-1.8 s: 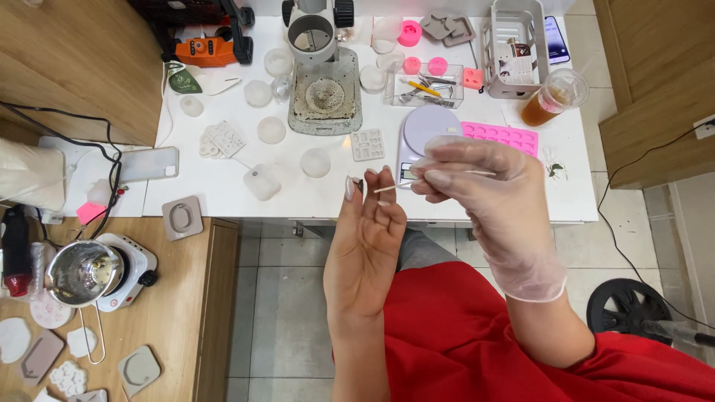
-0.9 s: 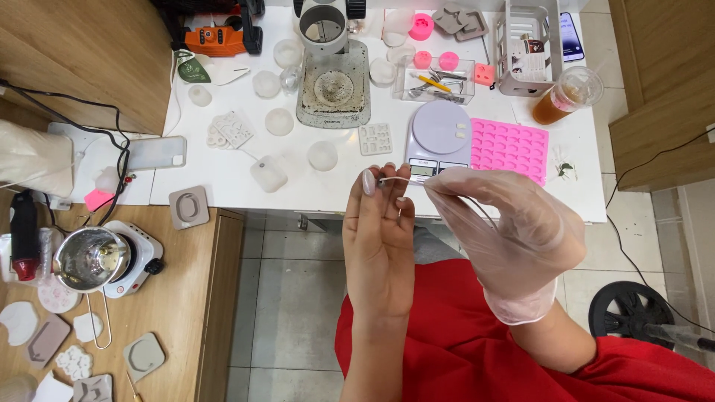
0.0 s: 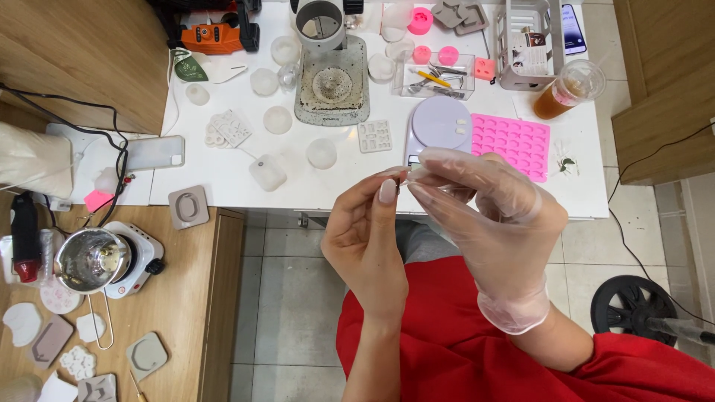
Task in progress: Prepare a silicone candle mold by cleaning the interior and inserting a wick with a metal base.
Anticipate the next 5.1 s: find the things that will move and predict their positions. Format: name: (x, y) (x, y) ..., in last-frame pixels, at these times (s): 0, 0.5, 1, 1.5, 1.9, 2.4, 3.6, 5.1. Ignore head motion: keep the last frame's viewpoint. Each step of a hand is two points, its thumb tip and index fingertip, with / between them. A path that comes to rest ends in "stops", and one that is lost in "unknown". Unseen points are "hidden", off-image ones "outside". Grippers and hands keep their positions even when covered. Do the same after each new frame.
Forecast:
white candle wick: (452, 194) (459, 196) (463, 199) (463, 193) (462, 196) hidden (438, 196) (384, 190)
small metal wick base: (399, 184) (403, 189) (415, 192) (414, 188) (416, 189) (425, 212) (398, 188) (415, 174)
left hand: (389, 191)/(388, 175) (392, 192)/(396, 177) (407, 197)/(405, 183) (406, 195)/(403, 188) (409, 196)/(406, 186) (435, 229)/(417, 203) (401, 199)/(393, 189) (401, 175)/(418, 182)
right hand: (412, 197)/(432, 160) (418, 204)/(449, 160) (427, 203)/(461, 160) (428, 202)/(468, 163) (427, 200)/(475, 170) (430, 222)/(466, 201) (429, 206)/(429, 175) (419, 165)/(426, 178)

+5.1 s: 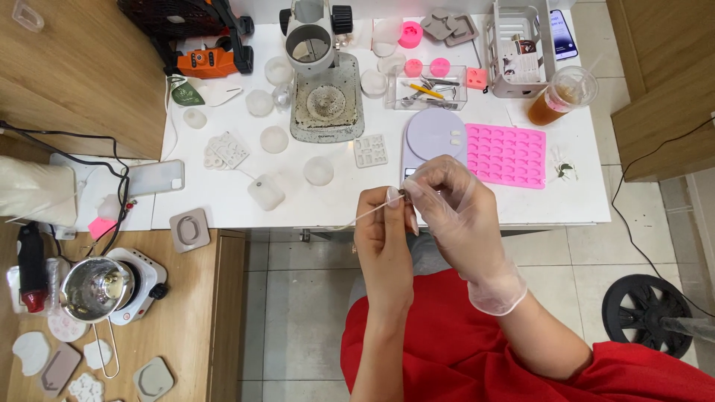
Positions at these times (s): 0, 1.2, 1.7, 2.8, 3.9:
white candle wick: (373, 210) (415, 167) stops
small metal wick base: (403, 193) (390, 196) (387, 196) (392, 197) (401, 198)
left hand: (390, 195)/(406, 200) (375, 196)/(396, 201) (373, 198)/(393, 199) (404, 204)/(372, 185) (401, 205)/(360, 181)
right hand: (406, 185)/(414, 196) (421, 163)/(417, 173) (433, 154)/(427, 158) (422, 163)/(420, 164) (418, 152)/(425, 143)

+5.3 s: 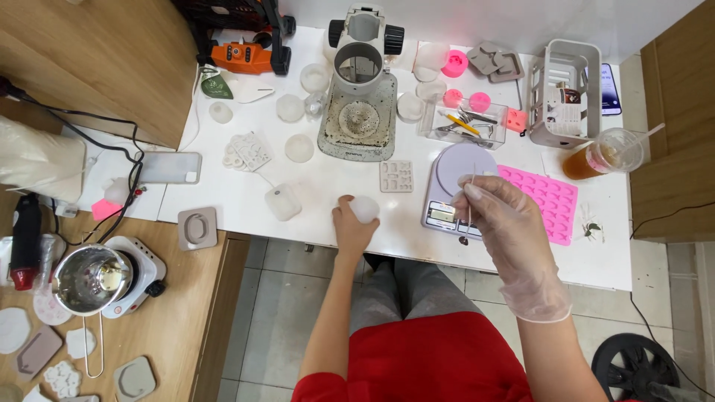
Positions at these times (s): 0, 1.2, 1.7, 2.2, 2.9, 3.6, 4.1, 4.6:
white candle wick: (470, 203) (482, 213) (491, 230) (502, 249) (535, 224) (481, 212) (475, 227) (507, 235)
small metal wick base: (464, 240) (473, 243) hidden hidden (505, 258) (466, 249) (472, 279) (492, 282)
square translucent silicone candle mold: (283, 202) (371, 223) (465, 359) outside (322, 211) (322, 218) stops
round translucent silicone mold: (363, 209) hidden hidden hidden (371, 234) stops
left hand: (377, 218)/(350, 198) (405, 259)/(321, 223) (513, 382)/(370, 328) (513, 379)/(397, 372) (334, 219)/(309, 218) (427, 256)/(445, 228) (463, 283)/(479, 258) (496, 312)/(492, 268)
right hand: (471, 190)/(467, 184) (488, 194)/(478, 184) (501, 222)/(493, 209) (510, 234)/(497, 222) (558, 194)/(545, 185) (500, 198)/(492, 189) (494, 220)/(466, 207) (493, 235)/(479, 249)

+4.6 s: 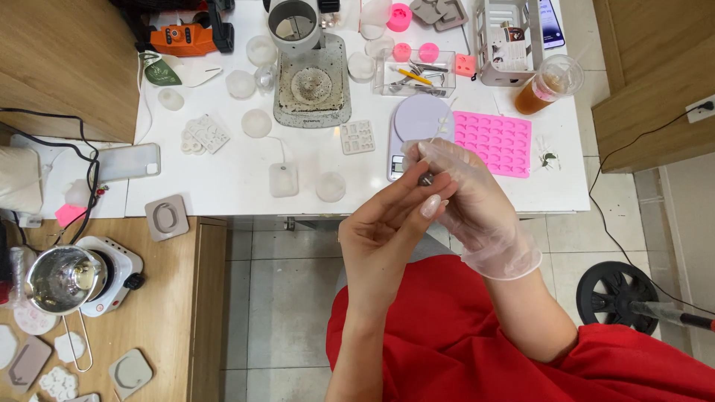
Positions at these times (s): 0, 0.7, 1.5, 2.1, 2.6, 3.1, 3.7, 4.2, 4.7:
white candle wick: (437, 136) (432, 137) (423, 141) (403, 160) (393, 187) (377, 200) (385, 198) (398, 188) (408, 207)
small metal wick base: (426, 179) (421, 177) (376, 179) (347, 181) (336, 183) hidden hidden (352, 184) (364, 199)
left hand: (432, 204)/(425, 167) (430, 195)/(419, 165) (391, 180)/(396, 156) (340, 182)/(347, 161) (324, 185)/(330, 162) (321, 192)/(319, 165) (332, 195)/(327, 169) (346, 195)/(349, 170) (365, 211)/(353, 196)
right hand: (429, 144)/(420, 162) (419, 138)/(430, 169) (419, 137)/(415, 137) (404, 180)/(394, 165) (395, 200)/(392, 179) (382, 212)/(380, 193) (383, 204)/(379, 182) (376, 193)/(383, 175) (376, 209)/(386, 190)

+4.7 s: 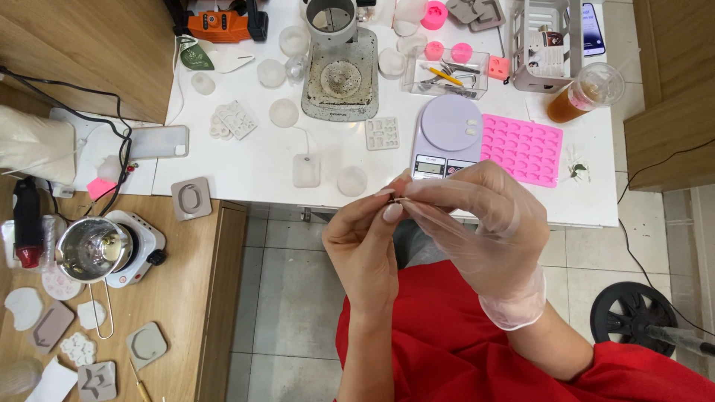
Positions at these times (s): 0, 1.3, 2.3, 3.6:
white candle wick: (441, 210) (438, 225) (393, 248) (414, 202)
small metal wick base: (394, 199) (399, 221) (399, 207) (415, 196)
left hand: (394, 211)/(384, 195) (398, 225)/(391, 223) (384, 205)/(401, 202) (382, 197)/(421, 174)
right hand: (407, 210)/(420, 191) (402, 234)/(424, 210) (414, 188)/(395, 191) (421, 150)/(417, 160)

